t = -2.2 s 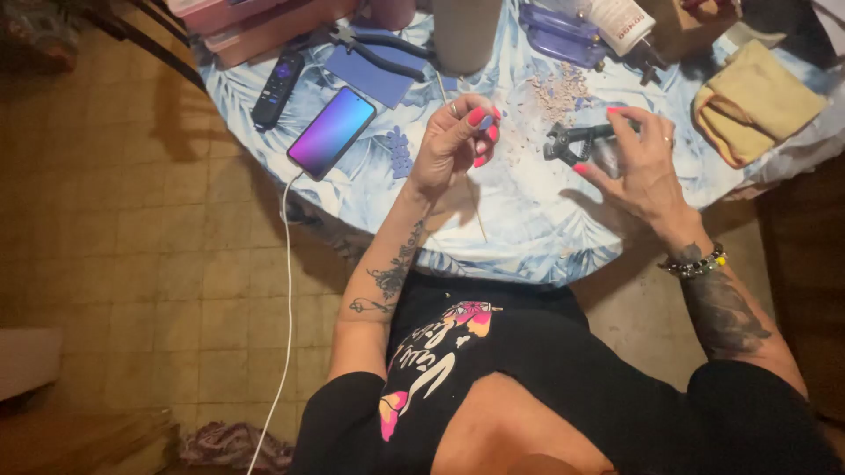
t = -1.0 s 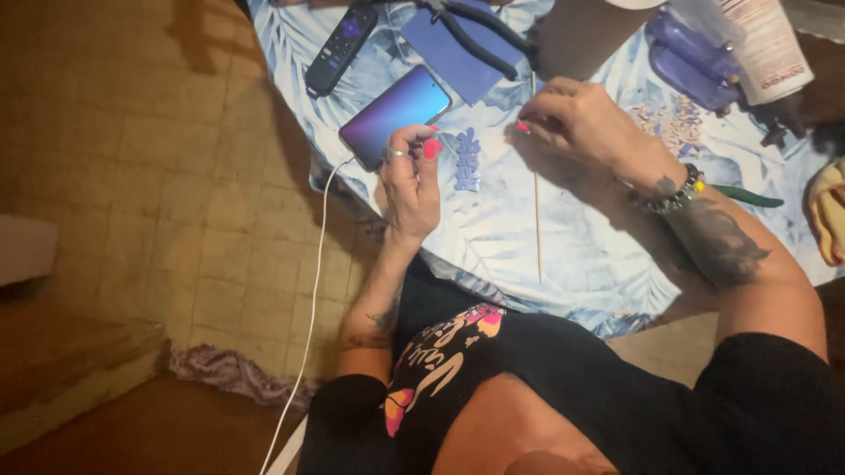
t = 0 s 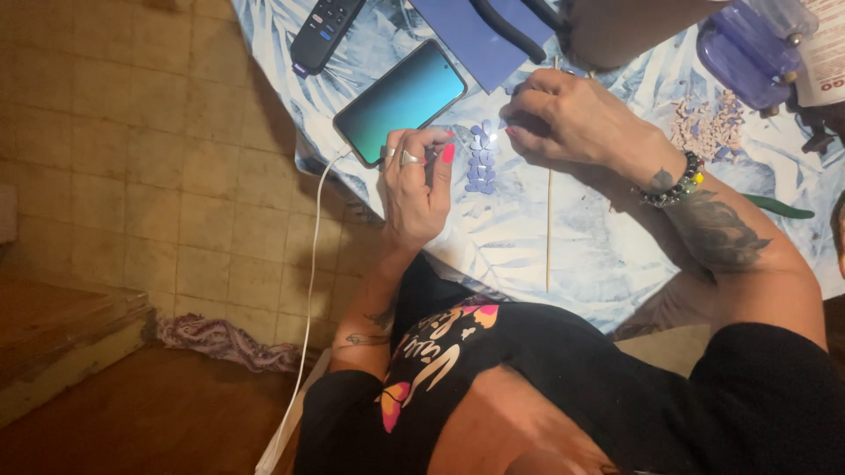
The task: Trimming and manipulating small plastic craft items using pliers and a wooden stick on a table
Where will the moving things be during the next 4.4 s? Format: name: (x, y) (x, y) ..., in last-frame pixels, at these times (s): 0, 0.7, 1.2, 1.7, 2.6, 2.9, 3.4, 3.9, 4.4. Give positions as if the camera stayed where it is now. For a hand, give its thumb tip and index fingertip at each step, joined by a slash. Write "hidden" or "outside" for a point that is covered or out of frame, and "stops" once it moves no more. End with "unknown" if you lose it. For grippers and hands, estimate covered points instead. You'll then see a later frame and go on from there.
left hand: (446, 149)/(445, 138) (445, 150)/(445, 144) (446, 149)/(447, 145) (447, 151)/(447, 147) (445, 150)/(448, 146) (445, 150)/(448, 147) (451, 147)/(451, 135) (464, 148)/(457, 127) (465, 149)/(458, 127)

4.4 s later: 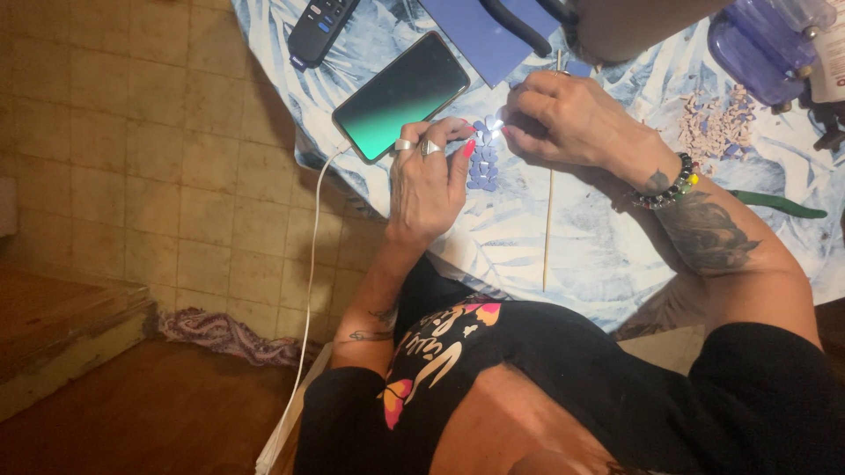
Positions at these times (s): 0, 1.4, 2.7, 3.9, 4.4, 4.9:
long thin wooden stick: (551, 175) (551, 175) (567, 180) (643, 179) (651, 186) (650, 185)
left hand: (469, 146)/(462, 123) (478, 276)/(421, 248) (420, 231)/(441, 209) (456, 141)/(466, 119) stops
right hand: (511, 130)/(514, 113) (569, 152)/(564, 130) (578, 235)/(593, 237) (560, 137)/(549, 136) (567, 140)/(556, 139) (562, 147)/(555, 149)

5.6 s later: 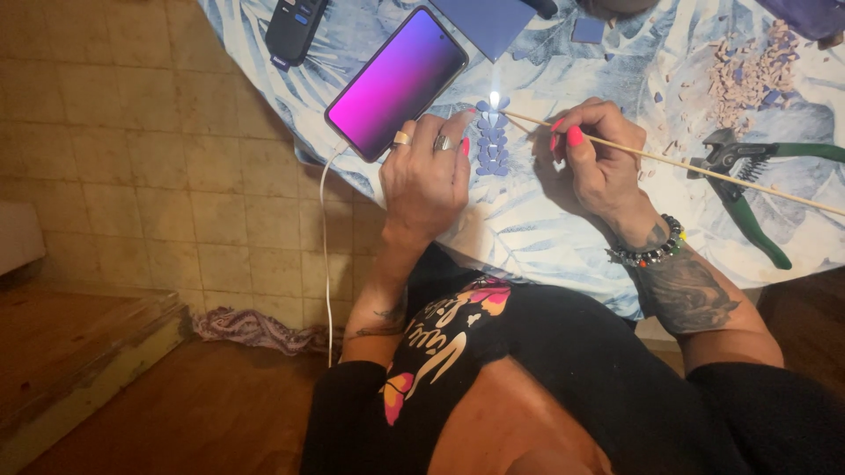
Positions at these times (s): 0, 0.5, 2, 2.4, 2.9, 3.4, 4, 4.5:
long thin wooden stick: (677, 162) (681, 173) (649, 90) (649, 94) (649, 94) (652, 95) (650, 96) (657, 87)
left hand: (460, 140)/(465, 112) (449, 144)/(461, 118) (451, 137)/(454, 89) stops
right hand: (572, 126)/(562, 130) (587, 136)/(574, 133) (503, 104)/(495, 112) (502, 106)/(493, 112) (500, 107)/(493, 113) (502, 106)/(494, 113) (500, 109)/(493, 115) (520, 102)/(509, 109)

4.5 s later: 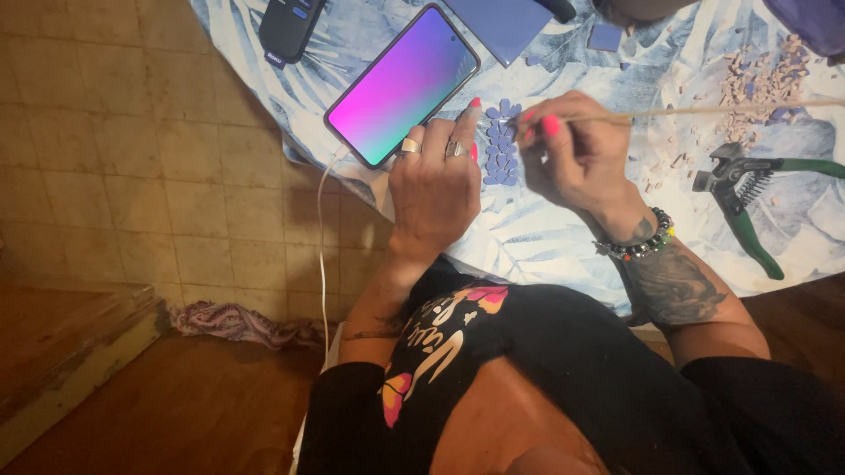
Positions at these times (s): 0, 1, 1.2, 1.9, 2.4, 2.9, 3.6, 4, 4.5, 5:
long thin wooden stick: (687, 111) (666, 86) (736, 113) (742, 125) (747, 135) (552, 335) (398, 238) (479, 195) (350, 231) hidden
left hand: (462, 155)/(472, 105) (463, 160)/(471, 138) (466, 164)/(467, 147) (684, 218)/(721, 199) (740, 189)/outside (667, 366)/(718, 302) (420, 298)/(440, 267) (442, 292)/(456, 268) (408, 278)/(416, 257) (652, 354)/(671, 315)
right hand: (540, 117)/(526, 123) (564, 115)/(549, 122) (565, 137)/(555, 147) outside/(663, 340) outside/(797, 108) (636, 323)/(652, 318) (631, 309)/(636, 228) (741, 226)/(763, 178) (808, 206)/(816, 185) (732, 317)/(716, 302)

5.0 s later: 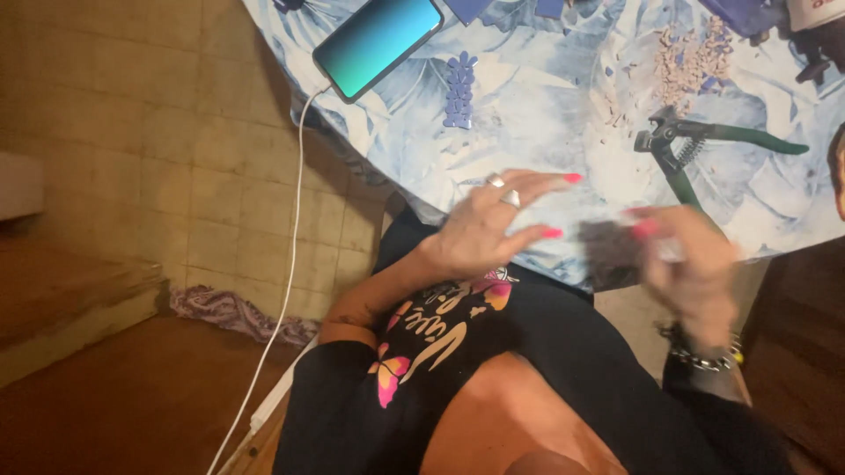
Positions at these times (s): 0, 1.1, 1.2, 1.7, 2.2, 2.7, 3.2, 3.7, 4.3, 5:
green-handled tile nippers: (692, 149) (692, 149) (692, 149) (692, 149) (692, 149) (729, 157) (713, 193) (701, 155) (800, 50) (772, 45)
long thin wooden stick: hidden (836, 104) (838, 77) (816, 70) (743, 76) (766, 113) stops
small blue tile chip: hidden hidden hidden hidden (561, 175) (554, 163) (582, 175) (608, 198) (718, 112) hidden
left hand: (550, 224)/(565, 184) (476, 22)/outside (481, 19)/outside (489, 26)/(493, 17) (563, 181)/(573, 168) (551, 171)/(568, 155) (577, 180)/(590, 165) (612, 206)/(621, 196) (702, 119)/(725, 108) (686, 111)/(675, 102)
right hand: (642, 225)/(633, 219) (787, 145)/(783, 188) (784, 154)/(780, 195) (783, 134)/(789, 168) (786, 130)/(802, 127) (735, 183)/(765, 197) (738, 215)/(750, 214) (671, 193)/(703, 149) (721, 102)/(732, 71) (690, 105)/(713, 74)

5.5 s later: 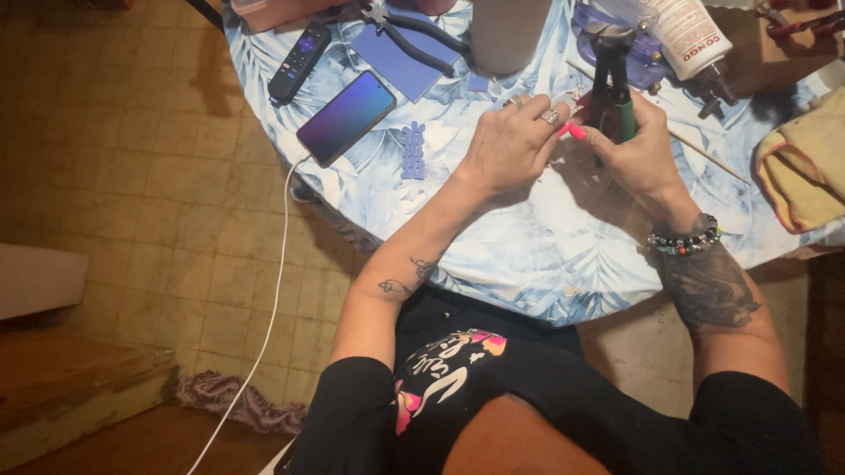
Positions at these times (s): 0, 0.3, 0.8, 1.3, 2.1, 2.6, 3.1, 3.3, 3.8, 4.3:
green-handled tile nippers: (610, 90) (605, 92) (574, 121) (590, 117) (586, 124) (582, 123) (585, 126) (598, 115) (580, 123) (581, 122)
small blue tile chip: hidden hidden (530, 82) (539, 91) (541, 105) stops
left hand: (564, 131)/(562, 116) (561, 126)/(552, 121) (520, 81)/(528, 101) (526, 86)/(524, 107) (533, 97)/(525, 115) (531, 97)/(515, 127) (530, 96)/(520, 119) stops
right hand: (570, 127)/(583, 106) (578, 121)/(580, 108) (571, 145)/(560, 142) (597, 132)/(601, 113) (594, 140)/(601, 127) (599, 142)/(600, 132) (595, 148)/(607, 146) (613, 140)/(600, 128) (596, 147)/(592, 125) (598, 145)/(596, 138)

